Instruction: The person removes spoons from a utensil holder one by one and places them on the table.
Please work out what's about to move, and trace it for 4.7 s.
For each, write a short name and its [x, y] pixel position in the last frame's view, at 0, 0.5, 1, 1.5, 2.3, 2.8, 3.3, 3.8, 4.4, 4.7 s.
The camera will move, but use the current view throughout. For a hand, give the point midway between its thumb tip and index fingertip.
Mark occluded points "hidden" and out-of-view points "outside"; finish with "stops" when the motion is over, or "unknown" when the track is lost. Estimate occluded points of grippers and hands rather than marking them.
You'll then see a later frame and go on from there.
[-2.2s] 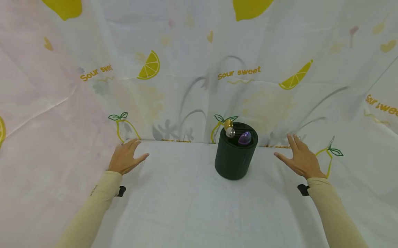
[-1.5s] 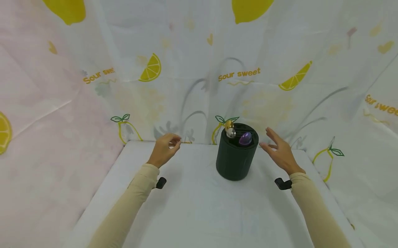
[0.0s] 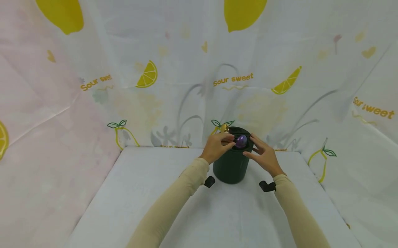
iridescent purple spoon with ornate handle: [241, 141] [242, 142] [243, 142] [243, 142] [243, 142] [241, 139] [237, 134] [238, 132] [234, 127] [230, 125]
left hand: [232, 141] [236, 142] [236, 142] [235, 143] [236, 144] [235, 142] [233, 138] [232, 133] [228, 126] [223, 120]

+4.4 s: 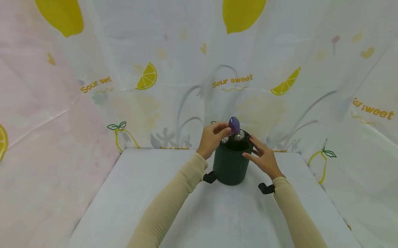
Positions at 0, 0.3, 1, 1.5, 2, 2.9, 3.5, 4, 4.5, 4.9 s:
iridescent purple spoon with ornate handle: [234, 128] [227, 126] [203, 127] [188, 140] [180, 151] [183, 173] [186, 172] [186, 173] [189, 177] [188, 179]
left hand: [227, 128] [222, 122] [202, 117] [190, 128] [184, 142] [184, 162] [186, 164] [186, 166] [189, 169] [187, 171]

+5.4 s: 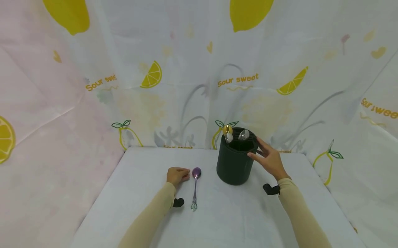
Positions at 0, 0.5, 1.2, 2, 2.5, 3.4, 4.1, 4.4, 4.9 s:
slim silver spoon: [229, 138] [229, 138] [229, 138] [229, 138] [233, 139] [230, 134] [222, 129] [220, 128] [210, 135]
left hand: [186, 172] [187, 161] [213, 141] [224, 138] [227, 139] [222, 130] [213, 125] [208, 122] [200, 124]

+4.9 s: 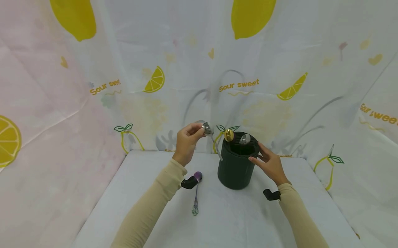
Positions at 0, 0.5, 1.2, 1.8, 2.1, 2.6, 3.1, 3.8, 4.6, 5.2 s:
slim silver spoon: [212, 138] [201, 144] [189, 158] [180, 168] [178, 173] [180, 177] [182, 180] [181, 181] [183, 182] [181, 188]
left hand: [202, 128] [193, 131] [185, 142] [175, 150] [171, 156] [173, 162] [175, 167] [175, 172] [177, 174] [171, 174]

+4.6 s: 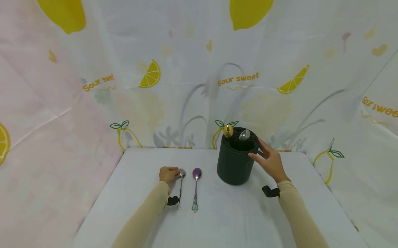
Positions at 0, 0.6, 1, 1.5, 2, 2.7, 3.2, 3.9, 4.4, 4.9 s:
slim silver spoon: [181, 185] [179, 195] stops
left hand: [176, 171] [170, 172] [168, 169] [174, 159] [193, 148] [213, 138] [221, 133] [224, 133] [221, 135] [225, 135]

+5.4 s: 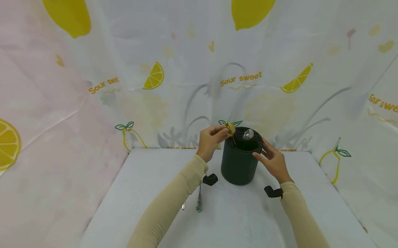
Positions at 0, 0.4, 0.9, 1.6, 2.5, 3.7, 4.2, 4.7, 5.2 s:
gold spoon: [231, 131] [229, 129] [223, 125] [206, 131] [184, 148] [168, 176] [168, 181] [168, 184] [169, 184]
left hand: [225, 128] [220, 122] [212, 117] [194, 114] [175, 130] [163, 157] [163, 163] [163, 166] [165, 168]

